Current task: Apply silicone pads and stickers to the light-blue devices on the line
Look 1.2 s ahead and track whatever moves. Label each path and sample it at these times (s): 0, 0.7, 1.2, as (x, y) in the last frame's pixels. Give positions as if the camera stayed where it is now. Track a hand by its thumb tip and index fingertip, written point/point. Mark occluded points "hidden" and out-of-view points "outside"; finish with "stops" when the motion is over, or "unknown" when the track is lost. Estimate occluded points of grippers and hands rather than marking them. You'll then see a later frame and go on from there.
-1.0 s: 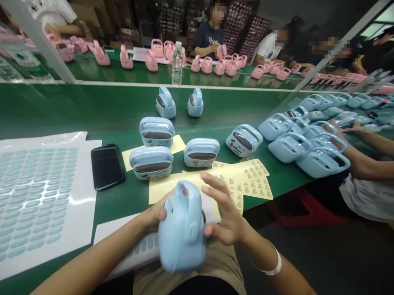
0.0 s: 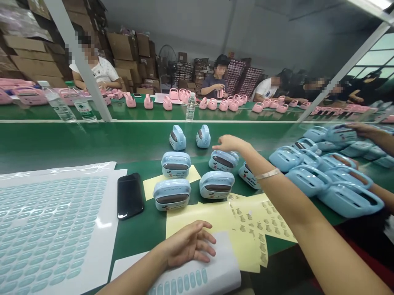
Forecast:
light-blue Mickey speaker: (177, 138) (188, 116) (196, 235)
left hand: (204, 222)/(209, 228) (198, 222)/(208, 224) (166, 227)/(207, 222)
right hand: (210, 147)/(215, 146) (191, 101)/(189, 98) (203, 191)/(193, 189)

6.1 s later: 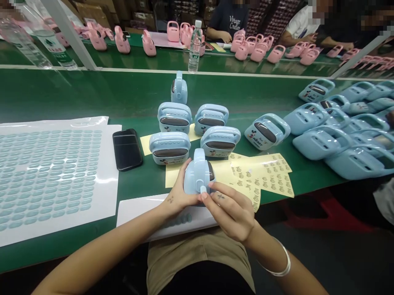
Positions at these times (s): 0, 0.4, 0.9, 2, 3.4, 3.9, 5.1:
light-blue Mickey speaker: hidden (201, 174) hidden (256, 110) stops
light-blue Mickey speaker: (179, 88) (179, 88) (179, 88) (179, 88) (210, 199) (191, 176) (204, 191)
right hand: (209, 199)/(199, 201) (206, 192)/(199, 193) (216, 202)/(202, 173) (252, 92)/(254, 90) (222, 166)/(210, 157) (188, 226)/(187, 220) (228, 198)/(228, 192)

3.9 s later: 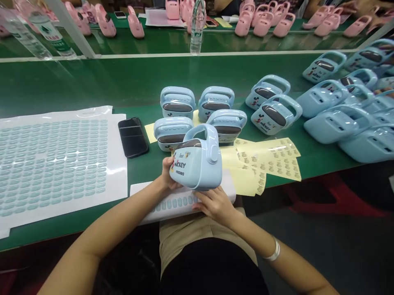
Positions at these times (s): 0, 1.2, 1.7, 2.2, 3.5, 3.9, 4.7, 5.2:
light-blue Mickey speaker: (196, 161) (209, 171) (217, 177) hidden (206, 178) (209, 181) (199, 165) (203, 167)
right hand: (193, 206)/(193, 201) (232, 177)/(233, 172) (248, 171)/(217, 156) (191, 201)/(197, 208) (224, 179)/(222, 181) (205, 218)/(216, 173) (257, 152)/(254, 151) (257, 152)/(259, 157)

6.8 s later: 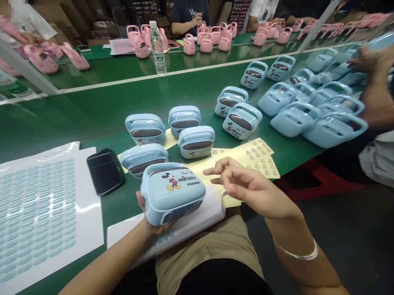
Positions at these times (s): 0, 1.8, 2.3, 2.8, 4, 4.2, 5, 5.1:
light-blue Mickey speaker: (174, 193) (176, 224) (155, 192) (128, 216) (129, 211) stops
light-blue Mickey speaker: (242, 121) (242, 121) (242, 121) (242, 121) (242, 121) (244, 124) (209, 208) (207, 207)
right hand: (223, 187)/(228, 196) (181, 201)/(173, 166) (152, 191)/(136, 160) (122, 211)/(95, 198) (248, 116)/(266, 94) (254, 117)/(266, 94) (226, 159)/(230, 164) (225, 159)/(228, 164)

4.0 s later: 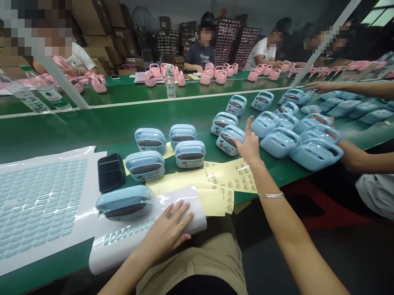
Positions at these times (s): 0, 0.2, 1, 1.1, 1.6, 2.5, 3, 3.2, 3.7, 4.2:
light-blue Mickey speaker: (231, 140) (231, 142) (194, 212) (193, 211) (190, 207) (186, 179) (191, 171) (190, 171) (190, 175) (191, 181)
left hand: (186, 232)/(193, 215) (193, 235)/(201, 216) (173, 211)/(180, 208) (173, 210)/(180, 205) (171, 207)/(179, 198) (165, 173)/(177, 169) (169, 164)/(184, 161) (171, 165)/(185, 162) (189, 183)/(177, 169) (193, 195)/(179, 175)
right hand: (235, 136)/(249, 120) (239, 136)/(248, 119) (215, 171)/(218, 175) (215, 171)/(217, 176) (215, 169)/(217, 173) (236, 170)/(242, 173) (213, 177)/(219, 179) (210, 174)/(215, 176) (221, 162)/(224, 165) (217, 175)/(220, 178)

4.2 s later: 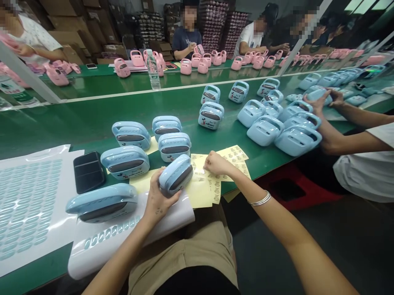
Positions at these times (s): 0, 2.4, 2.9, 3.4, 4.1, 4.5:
light-blue Mickey speaker: (211, 116) (240, 77) (212, 100) (183, 91) (49, 113) (61, 104)
left hand: (179, 189)/(163, 170) (225, 66)/(232, 71) (206, 66)/(213, 62) (180, 66)/(179, 56) (11, 39)/(53, 58) (44, 74)/(60, 74)
right hand: (205, 167)/(208, 170) (291, 70)/(291, 83) (229, 146)/(232, 150) (224, 155)/(228, 156) (172, 144)/(178, 150) (168, 128)/(166, 128)

